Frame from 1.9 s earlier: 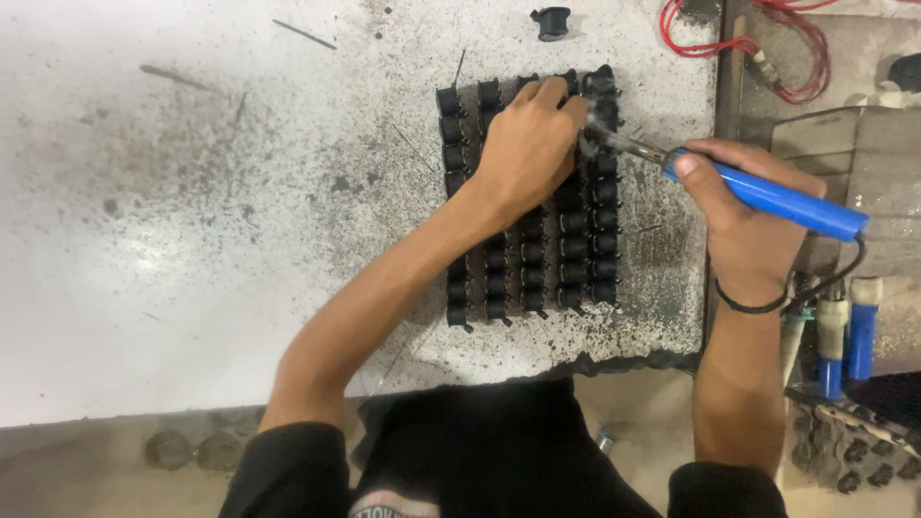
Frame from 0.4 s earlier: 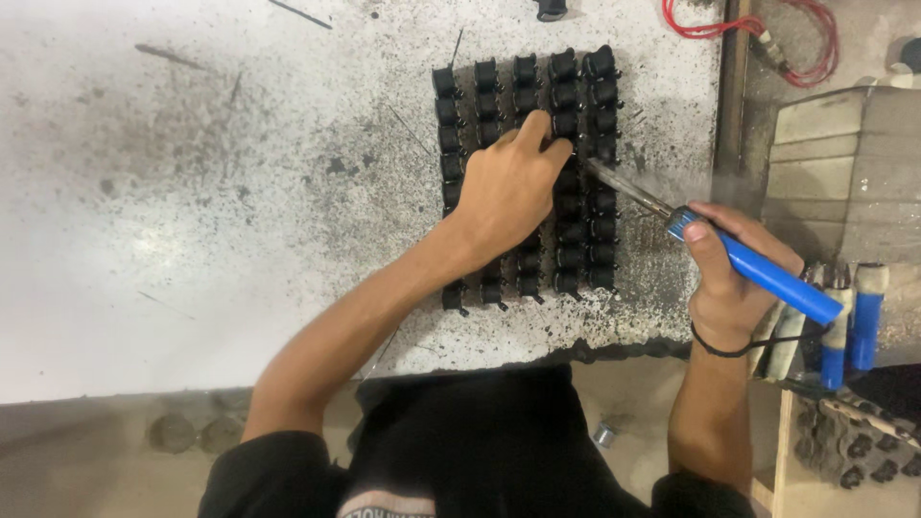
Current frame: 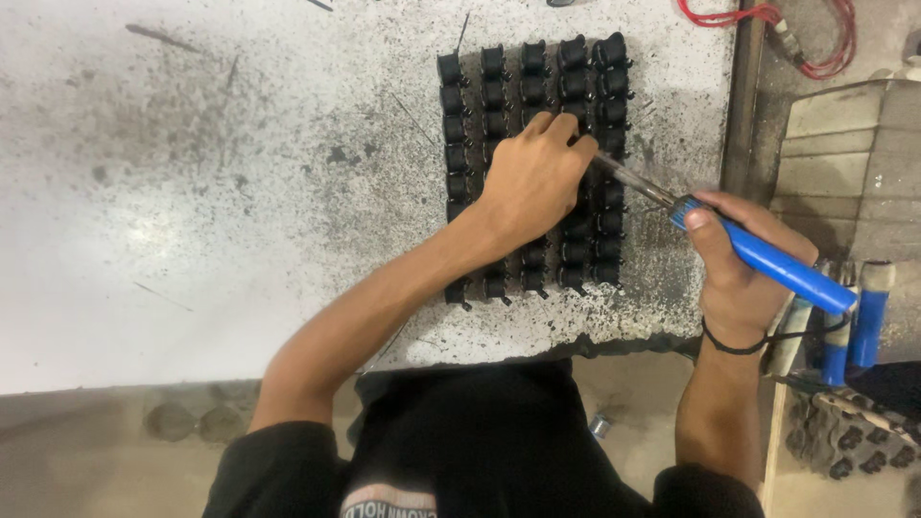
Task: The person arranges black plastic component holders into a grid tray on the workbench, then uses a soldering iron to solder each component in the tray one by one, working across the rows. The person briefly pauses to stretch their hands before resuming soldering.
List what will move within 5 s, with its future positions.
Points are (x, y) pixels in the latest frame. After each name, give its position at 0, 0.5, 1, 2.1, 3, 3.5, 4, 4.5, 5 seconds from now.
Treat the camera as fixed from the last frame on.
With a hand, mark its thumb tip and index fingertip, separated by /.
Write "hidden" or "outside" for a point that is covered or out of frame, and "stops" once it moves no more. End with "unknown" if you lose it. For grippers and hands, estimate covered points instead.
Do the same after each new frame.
blue-handled soldering iron: (724, 230) (726, 277) (726, 274) (727, 304) (735, 331) (722, 346) (744, 365) (714, 380) (733, 402)
left hand: (561, 173)/(579, 151) (553, 191)/(564, 176) (565, 197)/(577, 186) (564, 228)/(578, 214) (558, 248)/(570, 230) (564, 266)/(579, 252) (566, 263)/(572, 250) (560, 296)/(574, 284) (560, 307)/(577, 289)
right hand: (691, 216)/(702, 201) (718, 260)/(720, 245) (707, 258)/(713, 244) (711, 293)/(718, 276) (722, 315)/(729, 302) (694, 326)/(708, 309) (721, 348)/(726, 333) (694, 366)/(701, 348) (698, 379)/(713, 357)

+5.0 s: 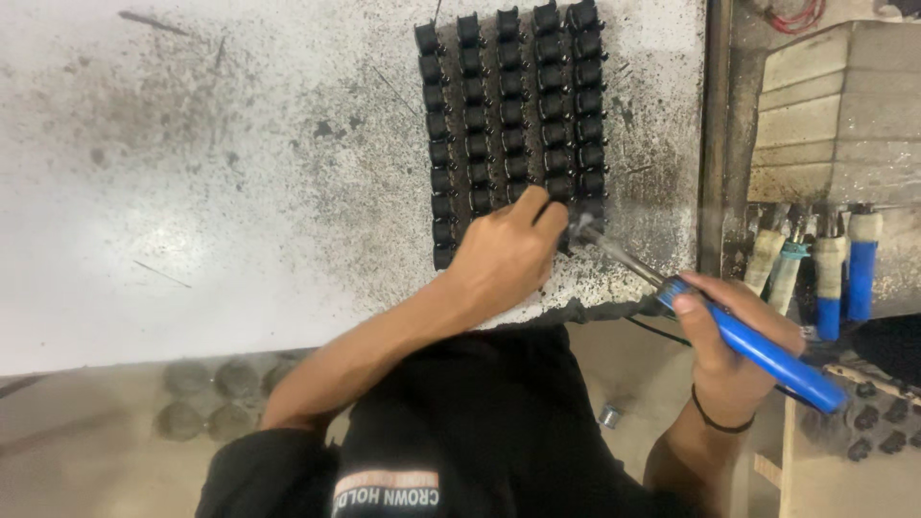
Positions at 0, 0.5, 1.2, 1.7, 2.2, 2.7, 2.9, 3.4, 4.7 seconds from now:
blue-handled soldering iron: (711, 317) (682, 343) (699, 344) (634, 340) (621, 351) (636, 312) (634, 306) (638, 306) (636, 280)
thin silver solder wire: hidden hidden hidden hidden hidden (510, 224) (518, 225) hidden (518, 196)
left hand: (540, 242)/(555, 221) (532, 271)/(549, 248) (521, 261)/(528, 244) (483, 276)/(501, 250) (501, 285)/(516, 259) (482, 249)/(504, 212) (491, 252)/(509, 221) (499, 256)/(511, 232) (491, 217)/(502, 202)
right hand: (676, 297)/(690, 277) (668, 331)/(676, 314) (679, 327)/(694, 313) (615, 327)/(628, 306) (594, 328)/(611, 309) (627, 301)/(633, 287) (619, 292)/(627, 279) (610, 284)/(623, 272) (611, 260)/(625, 249)

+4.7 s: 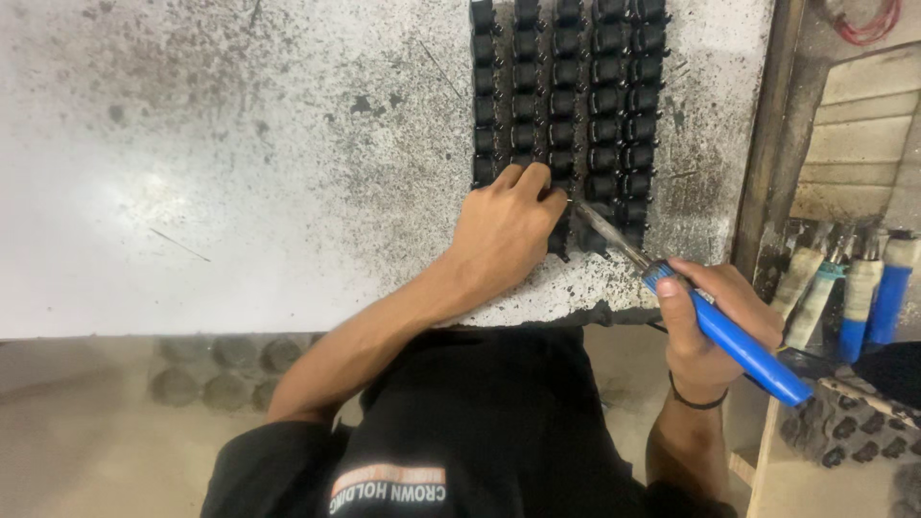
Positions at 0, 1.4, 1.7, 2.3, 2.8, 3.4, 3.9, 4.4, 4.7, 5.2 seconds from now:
blue-handled soldering iron: (689, 299) (686, 271) (726, 270) (703, 232) (697, 226) (715, 201) (709, 195) (739, 196) (733, 177) (719, 155)
thin silver solder wire: (568, 200) hidden hidden hidden hidden (577, 114) hidden hidden hidden (580, 84)
left hand: (537, 219)/(550, 205) (549, 206)/(566, 181) (557, 205)/(572, 181) (541, 163)/(559, 146) (558, 171)/(570, 150) (543, 132)/(561, 112) (549, 145)/(566, 119) (571, 141)/(571, 130) (563, 77)/(589, 48) (549, 109)/(563, 89)
right hand: (665, 277)/(679, 267) (652, 245)/(672, 230) (695, 244)/(707, 229) (684, 214)/(693, 198) (662, 207)/(683, 189) (698, 186)/(705, 166) (682, 174)/(692, 154) (704, 174)/(717, 155) (720, 162)/(727, 145) (691, 139)/(707, 120)

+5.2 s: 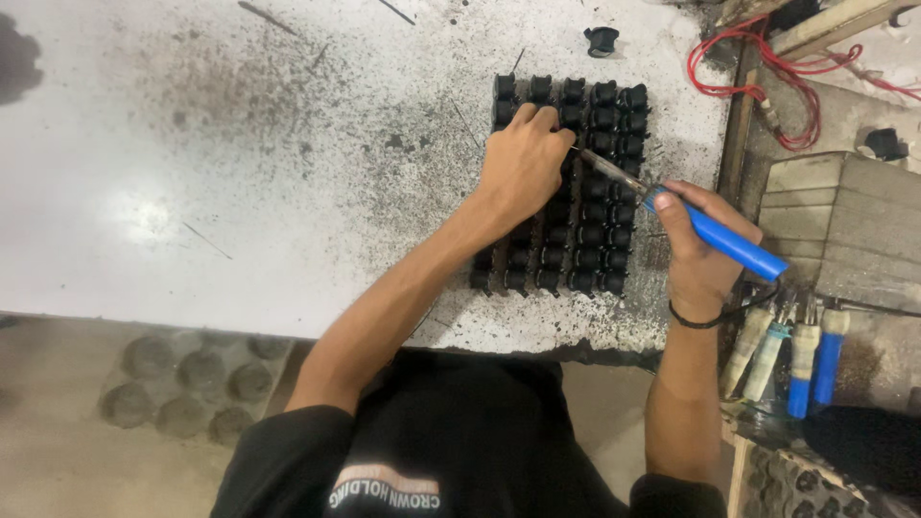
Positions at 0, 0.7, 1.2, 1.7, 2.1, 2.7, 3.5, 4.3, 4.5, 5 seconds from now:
blue-handled soldering iron: (682, 213) (672, 222) (678, 231) (682, 238) (654, 174) (701, 160) (681, 162) (707, 144) (699, 131) (686, 129)
thin silver solder wire: (574, 148) hidden hidden hidden hidden (390, 171) (388, 189) (416, 143) (359, 202) hidden
left hand: (547, 164)/(560, 150) (548, 169)/(560, 160) (329, 151)/(351, 142) (408, 81)/(439, 69) outside (552, 75)/(558, 73) (550, 107)/(564, 99) (575, 34)/(580, 28) (548, 57)/(563, 49) (548, 82)/(564, 74)
right hand: (661, 198)/(673, 185) (645, 208)/(657, 195) (680, 221)/(680, 207) (681, 227)/(681, 211) (643, 165)/(653, 149) (697, 143)/(703, 135) (668, 140)/(670, 139) (691, 122)/(691, 117) (683, 105)/(684, 96) (671, 109)/(674, 101)

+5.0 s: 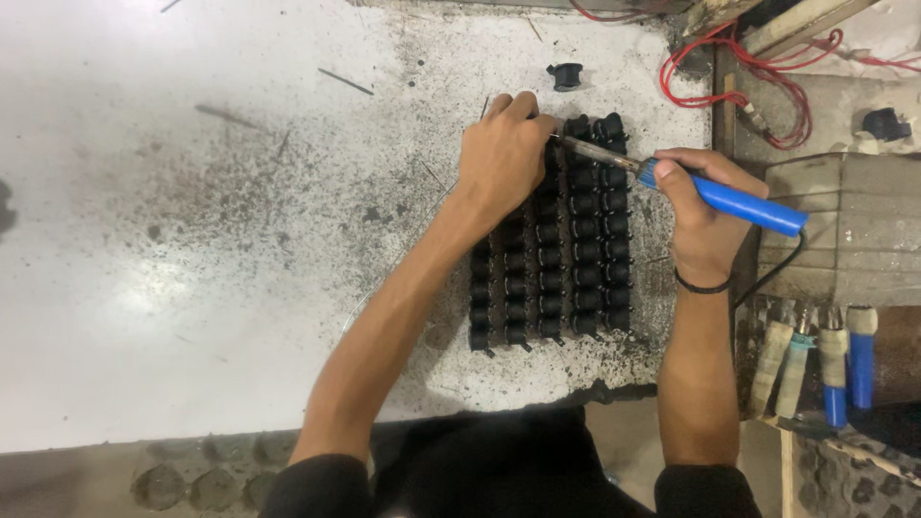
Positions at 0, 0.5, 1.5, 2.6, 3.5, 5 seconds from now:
blue-handled soldering iron: (682, 181) (675, 186) (716, 231) (690, 211) (639, 192) (643, 233)
left hand: (530, 144)/(545, 133) (531, 153)/(547, 136) (549, 138)/(554, 120) (487, 138)/(497, 131) (498, 163)/(509, 152) (499, 192)/(514, 174)
right hand: (663, 164)/(664, 153) (653, 168)/(656, 157) (718, 215)/(712, 202) (676, 198)/(676, 184) (615, 175)/(618, 162) (619, 216)/(622, 200)

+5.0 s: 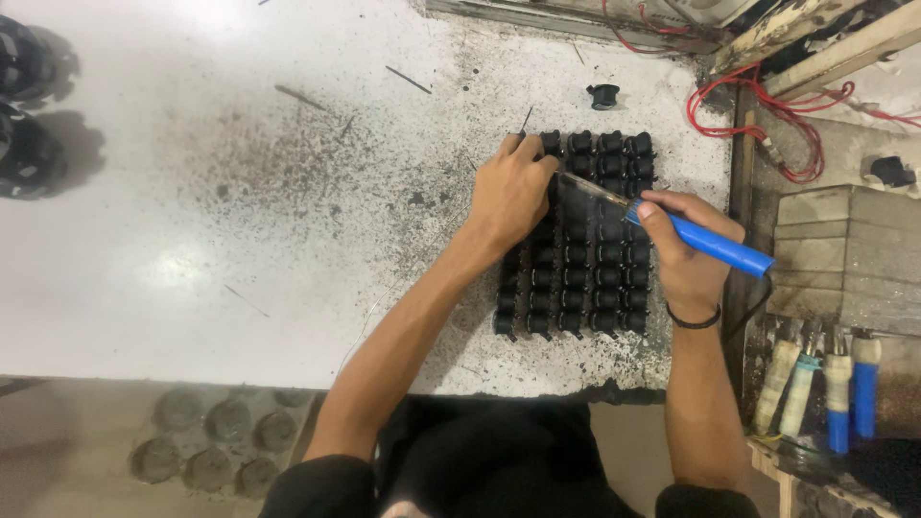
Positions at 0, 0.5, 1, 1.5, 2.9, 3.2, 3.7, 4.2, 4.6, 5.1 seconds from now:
blue-handled soldering iron: (665, 223) (677, 230) (671, 259) (665, 253) (670, 290) (661, 290) (674, 328) (661, 326) (684, 340) (666, 359)
left hand: (536, 183)/(551, 168) (543, 181)/(546, 175) (533, 201)/(544, 196) (542, 213)/(551, 202) (538, 239)/(550, 224) (547, 240)/(550, 231) (537, 254)/(543, 245) (540, 270)/(548, 258) (537, 255)/(537, 248) (536, 283)/(541, 280)
right hand: (645, 206)/(648, 193) (657, 211)/(660, 199) (659, 242)/(662, 228) (640, 233)/(646, 222) (648, 271)/(655, 258) (630, 270)/(641, 258) (659, 312)/(664, 295) (635, 306)/(646, 292) (658, 317)/(666, 301) (648, 342)/(653, 323)

